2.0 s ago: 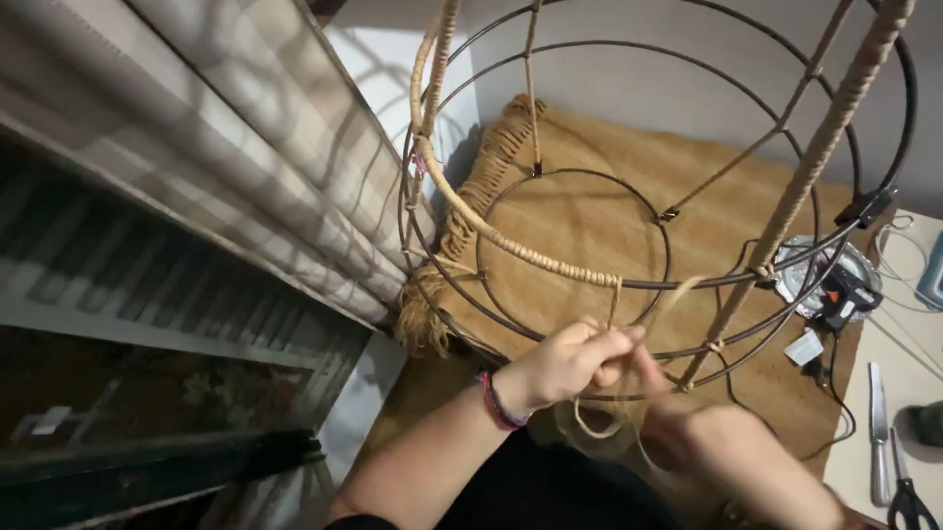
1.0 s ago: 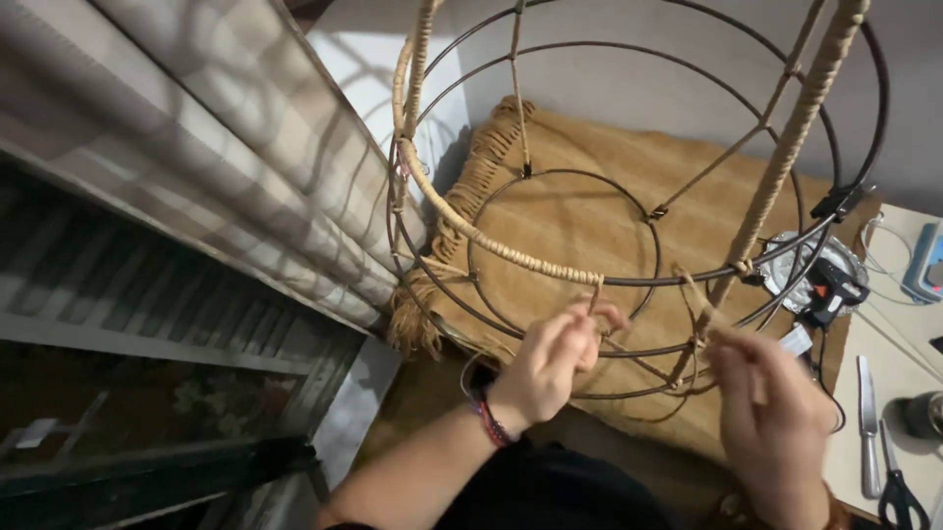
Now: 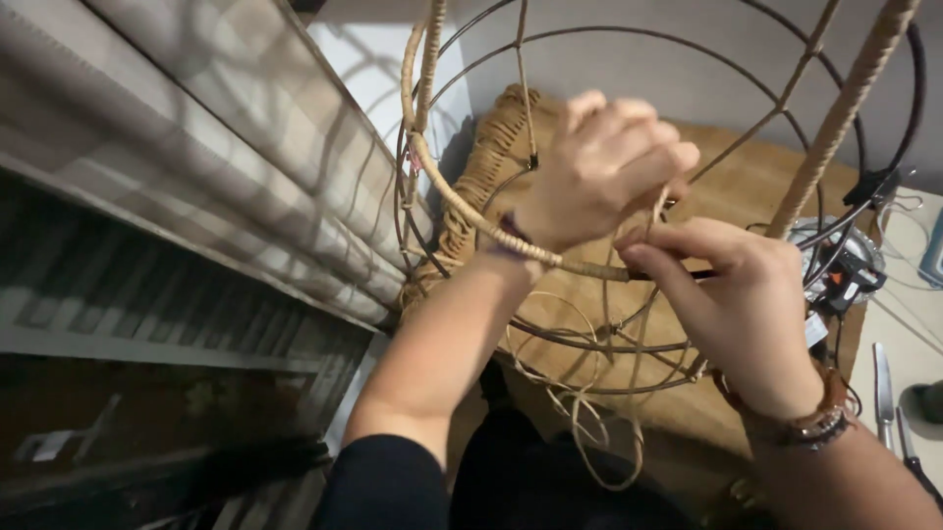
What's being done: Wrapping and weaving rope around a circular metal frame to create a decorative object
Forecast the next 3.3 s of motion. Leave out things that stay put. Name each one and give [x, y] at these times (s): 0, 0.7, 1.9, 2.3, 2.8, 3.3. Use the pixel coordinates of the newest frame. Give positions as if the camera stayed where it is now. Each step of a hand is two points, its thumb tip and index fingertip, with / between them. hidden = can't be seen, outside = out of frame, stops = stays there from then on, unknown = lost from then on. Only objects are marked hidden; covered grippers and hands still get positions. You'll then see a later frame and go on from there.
tan jute rope: [611, 331] [677, 350] [665, 342] [685, 316] [692, 308] [694, 335]
left hand: [694, 177]/[694, 159] [621, 298]/[643, 299] [670, 341]/[710, 355] [674, 344]/[644, 382] [683, 329]/[684, 360] [608, 315]/[611, 333]
right hand: [623, 254]/[629, 247] [889, 408]/[852, 411] [636, 453]/[645, 449] [783, 364]/[750, 351] [724, 296]/[696, 317] [781, 403]/[830, 344]

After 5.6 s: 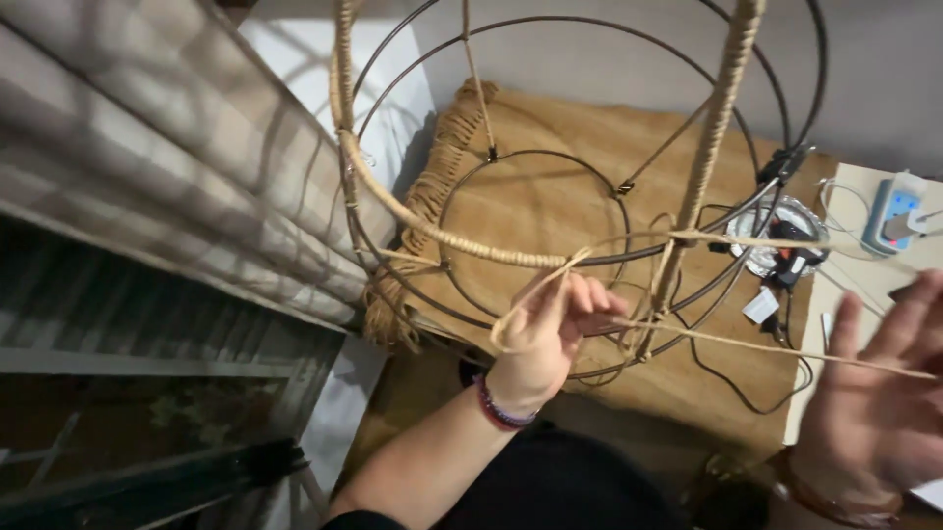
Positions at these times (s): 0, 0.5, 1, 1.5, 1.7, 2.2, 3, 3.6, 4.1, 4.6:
tan jute rope: [648, 287] [669, 284] [648, 281] [682, 261] [651, 245] [628, 263] [655, 252] [649, 264] [663, 282] [647, 251]
left hand: [566, 287]/[588, 310] [559, 279]/[574, 279] [561, 282]/[582, 291] [530, 244]/[554, 253] [518, 235]/[547, 242] [530, 273]/[543, 293] [558, 212]/[570, 162] [506, 291]/[490, 316] [531, 270]/[557, 279] [535, 267]/[567, 276]
right hand: outside [812, 327]/[838, 320] [769, 295]/[810, 260] outside [917, 292]/[879, 293] [756, 319]/[841, 299] [574, 231]/[564, 229] [550, 356]/[529, 365] [582, 335]/[564, 373] [826, 319]/[817, 328]

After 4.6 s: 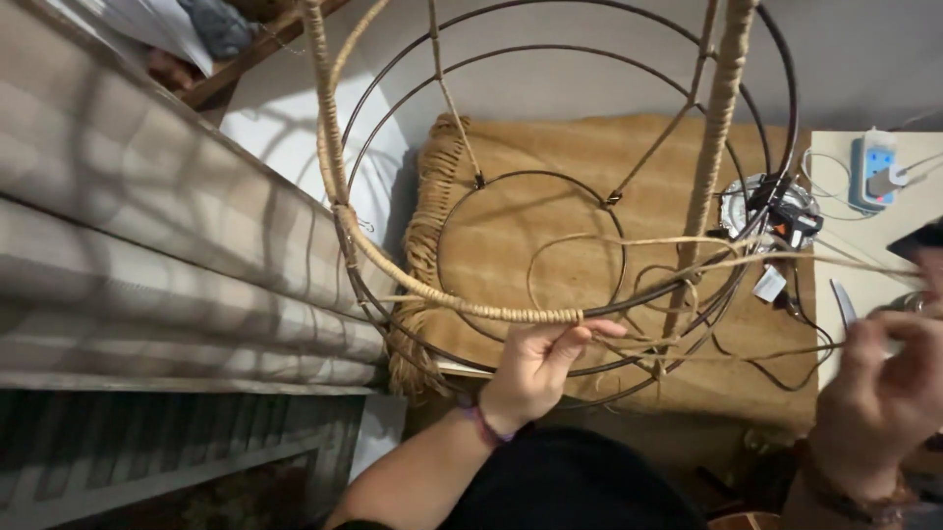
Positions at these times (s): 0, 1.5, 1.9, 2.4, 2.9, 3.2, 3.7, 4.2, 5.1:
tan jute rope: [685, 287] [628, 306] [638, 311] [665, 279] [645, 274] [617, 274] [627, 265] [628, 311] [661, 301]
left hand: [588, 333]/[617, 331] [533, 325]/[525, 296] [576, 341]/[597, 342] [574, 322]/[586, 343] [582, 316]/[594, 337] [570, 319]/[580, 334] [625, 245]/[607, 225] [549, 353]/[552, 350] [562, 328]/[597, 359]
right hand: [871, 320]/[865, 331] [669, 445]/[636, 450] [628, 415]/[605, 429] [887, 350]/[885, 364] [691, 499]/[648, 510] [571, 318]/[560, 293] [578, 291]/[581, 288] [647, 401]/[625, 408] [818, 315]/[821, 313]

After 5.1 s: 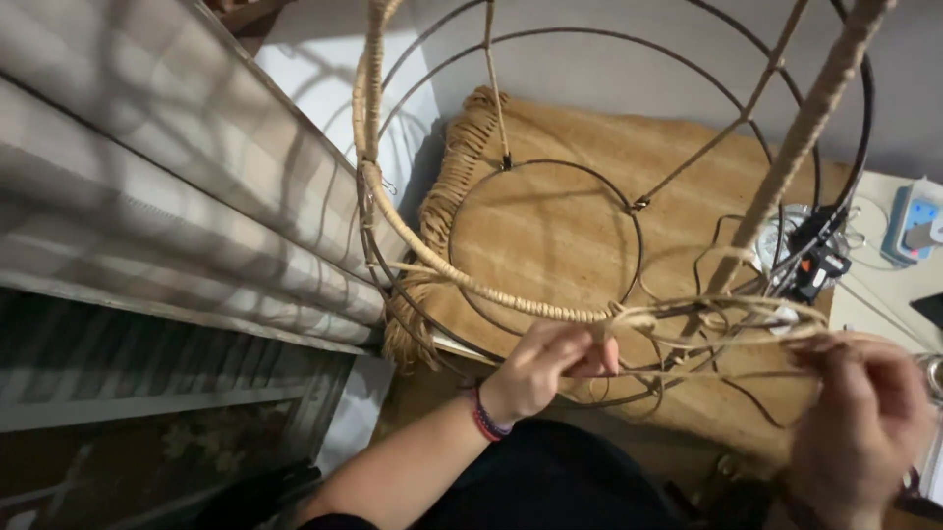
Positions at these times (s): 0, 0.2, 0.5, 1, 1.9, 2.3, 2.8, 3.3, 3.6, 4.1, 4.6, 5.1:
tan jute rope: [693, 324] [684, 338] [701, 307] [717, 281] [721, 307] [641, 323] [621, 261] [648, 304] [632, 310] [700, 305] [656, 320] [631, 311]
left hand: [588, 334]/[617, 371] [601, 340]/[610, 357] [586, 332]/[586, 350] [721, 240]/[718, 214] [630, 313]/[663, 309] [590, 322]/[585, 343] [628, 219]/[641, 210] [590, 304]/[611, 207] [553, 340]/[554, 326] [599, 317]/[611, 336] [590, 329]/[608, 322] [589, 306]/[593, 293]
right hand: [855, 367]/[859, 365] [710, 523]/[709, 510] [626, 343]/[604, 299] [633, 285]/[630, 291] [875, 391]/[832, 414] [732, 442]/[746, 394] [633, 296]/[612, 289] [647, 380]/[639, 378] [645, 383]/[634, 380] [866, 404]/[801, 438] [787, 450]/[783, 445] [662, 314]/[661, 309]

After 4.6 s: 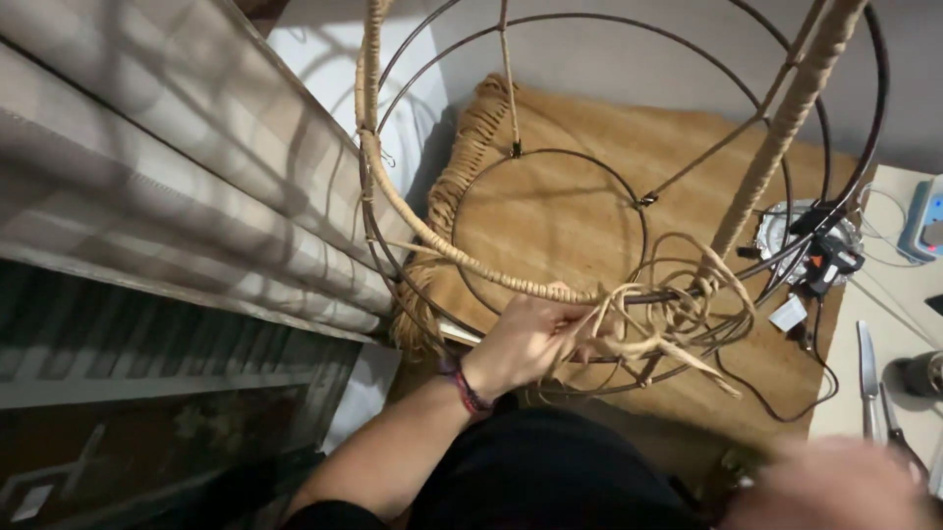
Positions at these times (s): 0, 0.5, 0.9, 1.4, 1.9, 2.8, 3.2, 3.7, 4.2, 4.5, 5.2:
tan jute rope: [663, 317] [639, 306] [637, 274] [615, 286] [632, 305] [614, 287] [662, 299] [659, 310] [648, 311] [675, 311] [658, 328]
left hand: [597, 324]/[614, 317] [596, 301]/[600, 289] [576, 304]/[580, 307] [680, 239]/[650, 222] [598, 312]/[560, 281] [607, 319]/[615, 344] [604, 327]/[619, 331] [596, 326]/[604, 324] [596, 328]/[614, 318] [605, 343]/[595, 357] [608, 364]/[627, 362]
right hand: [795, 450]/[791, 445] [670, 309]/[670, 304] [587, 289]/[595, 278] [621, 302]/[629, 273] [623, 379]/[620, 378] [610, 318]/[629, 282] [693, 387]/[688, 378] [642, 402]/[746, 287] [639, 374]/[651, 366] [734, 400]/[809, 321] [649, 373]/[653, 373]

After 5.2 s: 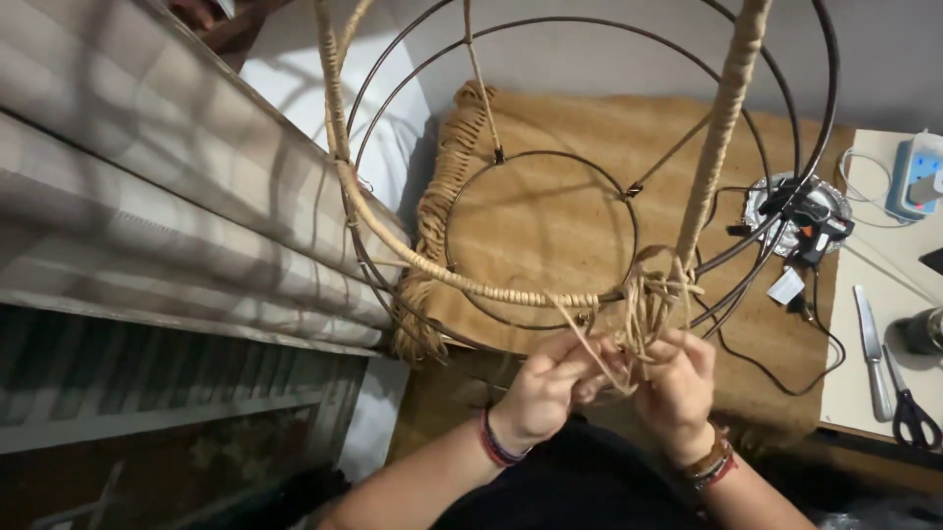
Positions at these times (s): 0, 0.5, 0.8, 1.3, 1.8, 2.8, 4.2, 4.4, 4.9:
left hand: [595, 352]/[612, 349] [664, 417]/[628, 319] [648, 389]/[597, 315] [612, 383]/[611, 348] [610, 362]/[638, 410] [632, 388]/[644, 421] [636, 383]/[677, 413] [615, 373]/[635, 422] [632, 382]/[632, 416]
right hand: [637, 358]/[642, 357] [651, 377]/[650, 351] [637, 477]/[644, 397] [650, 422]/[637, 406] [682, 412]/[662, 403] [653, 405]/[642, 390] [662, 455]/[651, 418] [678, 432]/[655, 410] [667, 336]/[679, 344]

